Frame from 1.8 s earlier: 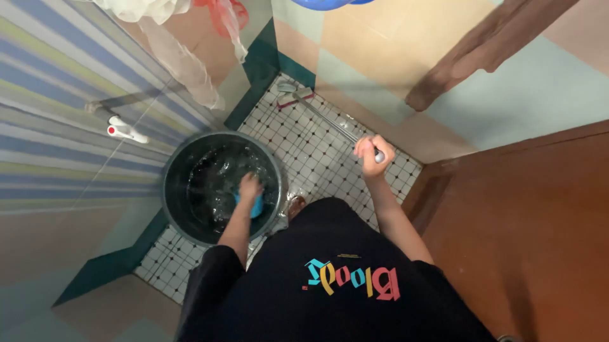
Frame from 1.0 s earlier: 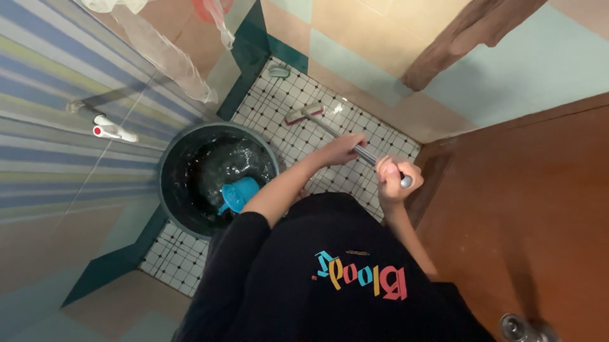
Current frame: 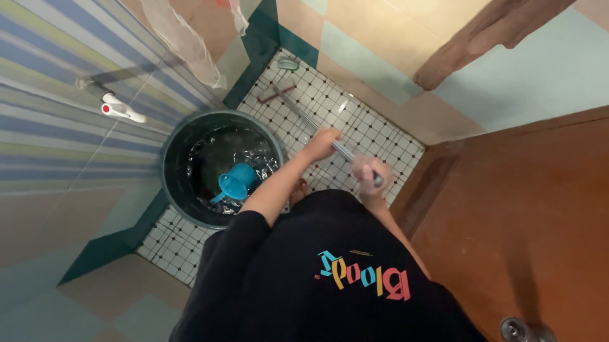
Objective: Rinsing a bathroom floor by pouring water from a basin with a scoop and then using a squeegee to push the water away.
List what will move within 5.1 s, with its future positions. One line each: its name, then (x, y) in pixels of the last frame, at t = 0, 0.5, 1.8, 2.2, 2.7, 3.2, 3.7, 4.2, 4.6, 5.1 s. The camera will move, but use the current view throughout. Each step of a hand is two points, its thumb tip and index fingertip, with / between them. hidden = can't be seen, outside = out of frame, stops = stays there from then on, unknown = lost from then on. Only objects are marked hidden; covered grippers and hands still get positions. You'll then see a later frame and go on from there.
long-handled floor squeegee: (312, 123) (320, 135) (335, 127) (355, 138) (355, 135) (347, 135) (370, 154) (368, 147) (392, 171) (392, 174)
left hand: (341, 141)/(341, 143) (348, 148)/(352, 150) (345, 158)/(359, 155) (370, 164)/(378, 167) (362, 163)/(370, 164) (356, 163)/(360, 164) (372, 185)/(383, 184) (371, 178)/(379, 179) (393, 203)/(403, 206) (392, 203)/(402, 205)
right hand: (365, 164)/(361, 182) (381, 157)/(383, 179) (374, 179)/(363, 193) (398, 192)/(388, 205) (399, 193)/(385, 208) (384, 196)/(374, 206) (425, 215)/(406, 228) (404, 215)/(389, 227) (427, 233)/(412, 247) (422, 249)/(407, 251)

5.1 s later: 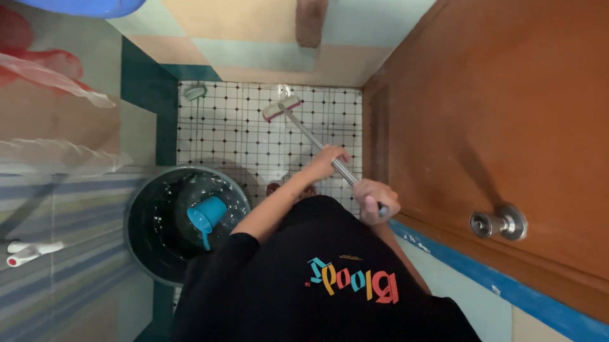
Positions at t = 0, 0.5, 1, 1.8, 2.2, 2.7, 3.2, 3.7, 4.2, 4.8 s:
long-handled floor squeegee: (317, 143) (346, 158) (356, 156) (377, 162) (388, 171) (379, 150) (389, 170) (382, 145) (318, 146) (334, 155)
left hand: (340, 165)/(349, 162) (364, 181)/(374, 179) (370, 180)/(377, 181) (384, 192)/(395, 192) (395, 201)/(400, 200) (383, 179)/(390, 179) (395, 197)/(399, 201) (383, 174)/(389, 175) (336, 170)/(341, 163) (356, 176)/(363, 172)
right hand: (368, 198)/(361, 206) (402, 206)/(391, 217) (394, 212)/(387, 216) (419, 224)/(408, 231) (439, 243)/(424, 249) (414, 224)/(400, 231) (445, 237)/(425, 248) (418, 208)/(403, 217) (374, 190)/(368, 202) (404, 199)/(393, 211)

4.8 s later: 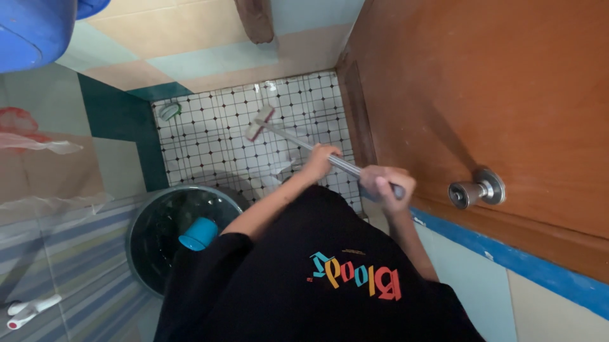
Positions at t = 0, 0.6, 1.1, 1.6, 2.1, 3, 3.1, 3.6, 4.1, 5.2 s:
long-handled floor squeegee: (306, 146) (344, 129) (340, 125) (352, 148) (339, 131) (298, 142) (282, 144) (247, 149) (243, 160) (237, 171)
left hand: (338, 161)/(344, 155) (365, 156)/(370, 154) (361, 153)/(361, 150) (376, 170)/(381, 169) (359, 152)/(364, 151) (330, 147)/(334, 143) (318, 147)/(322, 139) (281, 144)/(289, 140) (279, 150)/(283, 149) (276, 159)/(271, 162)
right hand: (377, 179)/(371, 193) (392, 184)/(386, 197) (380, 182)/(370, 188) (428, 199)/(416, 214) (393, 180)/(383, 195) (364, 153)/(368, 176) (345, 151)/(348, 170) (303, 150)/(310, 173) (298, 159)/(310, 177) (285, 183)/(298, 197)

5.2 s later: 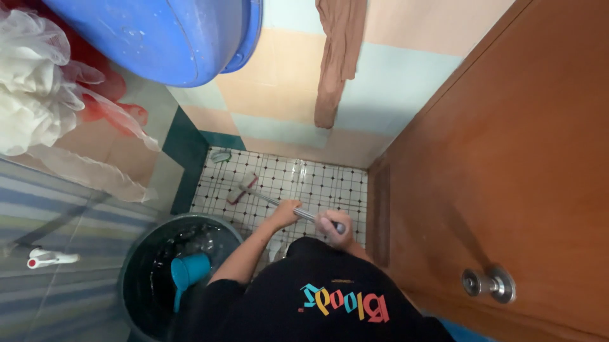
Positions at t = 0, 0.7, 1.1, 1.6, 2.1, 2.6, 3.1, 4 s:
long-handled floor squeegee: (275, 202) (275, 197) (281, 200) (309, 202) (347, 208) (288, 204) (293, 209) (297, 206)
left hand: (305, 211)/(300, 213) (305, 206)/(299, 208) (311, 208)/(307, 210) (341, 207)/(338, 211) (374, 223)/(370, 226) (318, 213)/(318, 214) (322, 215)/(323, 219) (330, 215)/(323, 218)
right hand: (319, 216)/(324, 234) (319, 209)/(324, 228) (325, 210)/(333, 227) (371, 205)/(374, 226) (398, 221)/(402, 244) (346, 208)/(348, 230) (350, 209)/(352, 233) (352, 217)/(351, 237)

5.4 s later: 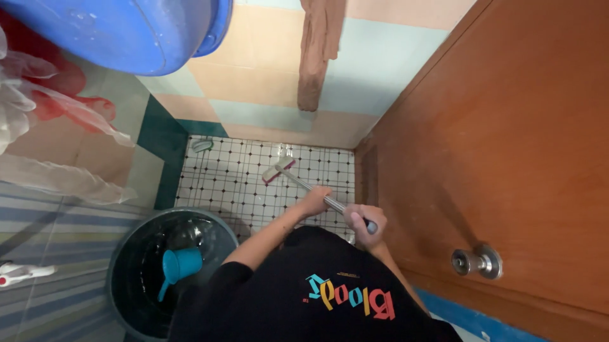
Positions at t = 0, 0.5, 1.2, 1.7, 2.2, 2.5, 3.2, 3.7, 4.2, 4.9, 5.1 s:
long-handled floor squeegee: (307, 188) (304, 182) (324, 191) (316, 195) (298, 181) (293, 194) (267, 191) (245, 193) (283, 203) (274, 193) (277, 197)
left hand: (334, 197)/(329, 202) (329, 193)/(324, 198) (348, 202)/(343, 206) (345, 204)/(341, 210) (320, 191)/(320, 196) (318, 200)/(318, 204) (293, 194)/(292, 198) (270, 195)/(270, 200) (310, 204)/(311, 208) (309, 201)/(303, 199) (311, 204)/(306, 206)
right hand: (347, 212)/(350, 227) (346, 209)/(341, 223) (365, 222)/(361, 232) (371, 218)/(368, 234) (341, 211)/(337, 225) (351, 206)/(353, 225) (318, 205)/(324, 222) (289, 214)/(295, 227) (333, 211)/(339, 229) (308, 211)/(319, 225) (305, 226)/(318, 232)

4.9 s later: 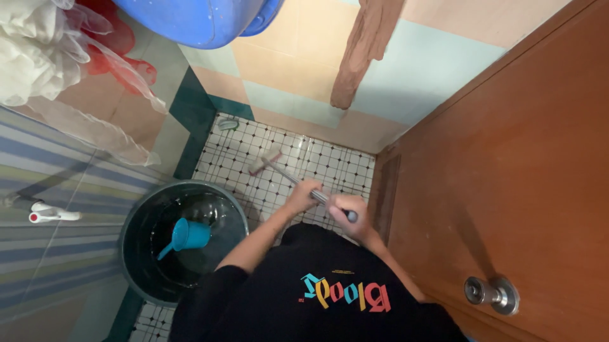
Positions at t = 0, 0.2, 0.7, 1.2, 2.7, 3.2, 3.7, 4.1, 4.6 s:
long-handled floor squeegee: (295, 181) (297, 186) (292, 174) (296, 173) (297, 179) (295, 180) (286, 179) (279, 176) (283, 175)
left hand: (326, 196)/(321, 193) (328, 199)/(323, 200) (322, 192)/(318, 197) (322, 190)/(316, 192) (329, 198)/(324, 196) (332, 198)/(327, 199) (320, 193)/(316, 194) (311, 194)/(306, 195) (317, 191)/(310, 193)
right hand: (328, 205)/(336, 221) (322, 219)/(333, 228) (316, 211)/(324, 226) (319, 214)/(320, 222) (317, 213)/(315, 220) (316, 204)/(322, 221) (314, 201)/(313, 217) (297, 207)/(304, 217) (303, 198)/(308, 214)

